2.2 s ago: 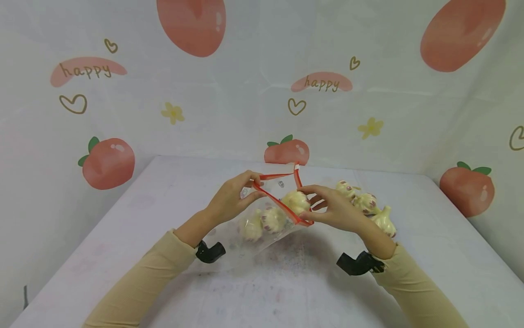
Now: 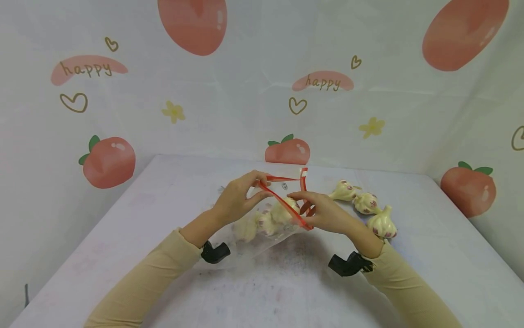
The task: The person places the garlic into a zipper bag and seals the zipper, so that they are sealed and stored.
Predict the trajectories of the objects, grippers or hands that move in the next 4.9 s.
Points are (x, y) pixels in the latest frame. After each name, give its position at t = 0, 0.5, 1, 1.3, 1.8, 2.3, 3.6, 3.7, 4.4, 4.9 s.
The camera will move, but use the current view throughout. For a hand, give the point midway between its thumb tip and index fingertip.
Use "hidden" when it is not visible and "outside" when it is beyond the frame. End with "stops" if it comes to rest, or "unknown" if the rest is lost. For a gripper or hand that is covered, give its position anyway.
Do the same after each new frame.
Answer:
garlic bulb: (284, 211) (278, 216) (278, 218) (275, 218) stops
right hand: (291, 210) (288, 213) (291, 209) (298, 204) (309, 201) (323, 200) (372, 198) (376, 199) (383, 213) (379, 220)

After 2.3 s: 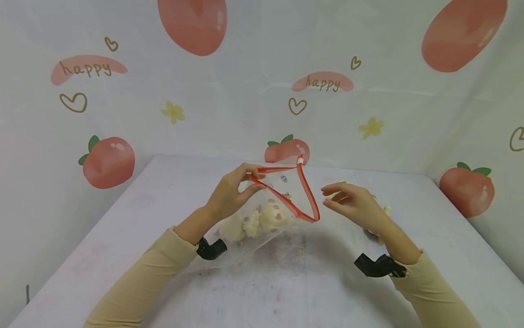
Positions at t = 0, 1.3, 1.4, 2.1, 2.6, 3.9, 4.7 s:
garlic bulb: (382, 225) (382, 225) (382, 225) (382, 225) (380, 224) (381, 221) (377, 211)
right hand: (322, 200) (371, 198) (376, 199) (382, 214) (378, 220) (379, 223) (373, 215)

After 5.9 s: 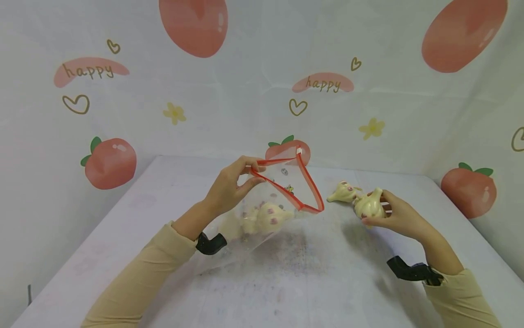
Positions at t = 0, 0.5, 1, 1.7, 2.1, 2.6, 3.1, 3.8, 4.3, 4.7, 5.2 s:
garlic bulb: (369, 207) (368, 201) (364, 198) (358, 190) (355, 187) (349, 185) (343, 183) (333, 182) (323, 183) (316, 185) (310, 186)
right hand: (366, 210) (364, 204) (360, 198) (354, 190) (349, 187) (344, 186) (338, 184) (328, 184) (319, 183) (314, 185) (309, 188)

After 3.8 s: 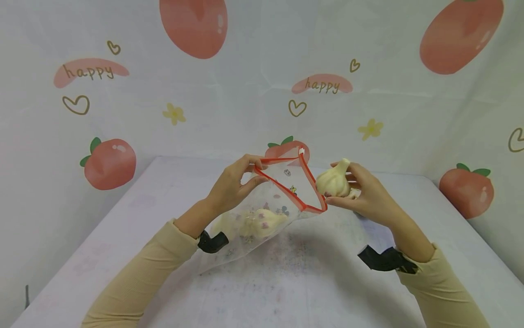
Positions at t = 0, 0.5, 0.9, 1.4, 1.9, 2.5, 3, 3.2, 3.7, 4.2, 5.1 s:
clear zipper bag with red trim: (263, 210) (263, 209) (263, 209) (263, 210) (263, 210) (263, 210) (263, 211) (263, 212) (262, 211) (260, 205) (255, 195)
garlic bulb: (264, 223) (264, 223) (264, 223) (264, 223) (264, 224) (264, 224) (261, 226) (261, 226) (261, 226) (260, 221) (256, 214)
garlic bulb: (333, 182) (323, 184) (316, 186) (310, 187) (308, 189) (306, 190) (282, 208) (281, 208) (281, 207) (277, 201) (268, 188)
left hand: (261, 177) (262, 177) (262, 177) (263, 177) (263, 178) (264, 178) (264, 178) (263, 178) (262, 177) (254, 169) (242, 159)
right hand: (328, 184) (319, 183) (314, 186) (309, 188) (305, 192) (305, 193) (303, 196) (303, 196) (308, 194) (320, 190) (343, 186)

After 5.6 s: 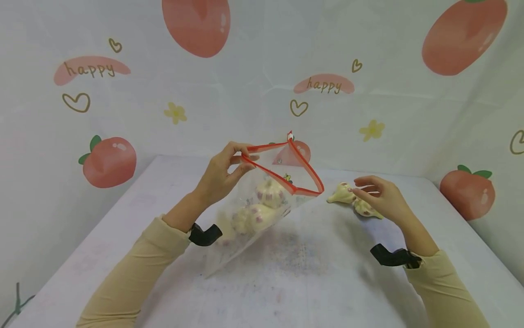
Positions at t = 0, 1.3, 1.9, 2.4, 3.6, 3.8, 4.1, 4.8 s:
garlic bulb: (271, 193) (274, 201) stops
garlic bulb: (364, 206) (364, 206) (366, 205) (367, 206) (369, 202) (371, 200) (370, 197) (366, 188)
left hand: (249, 163) (254, 171) stops
right hand: (354, 188) (367, 196) (366, 203) (364, 204) (369, 201) (370, 199) (370, 196) (365, 187)

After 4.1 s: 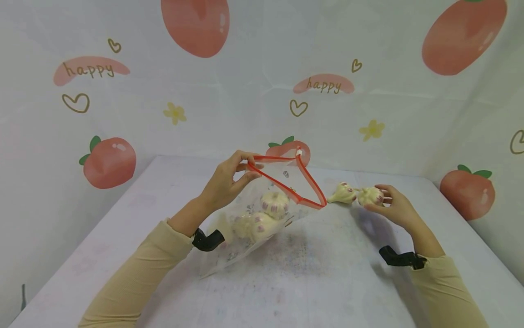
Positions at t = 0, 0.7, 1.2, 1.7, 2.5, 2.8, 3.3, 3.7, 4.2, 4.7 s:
garlic bulb: (370, 198) (366, 188) (362, 184) (360, 179) (353, 174) (349, 173) (340, 173) (330, 175) (322, 175) (318, 176)
right hand: (370, 197) (365, 187) (361, 182) (362, 177) (353, 172) (348, 171) (338, 172) (330, 174) (322, 176) (318, 177)

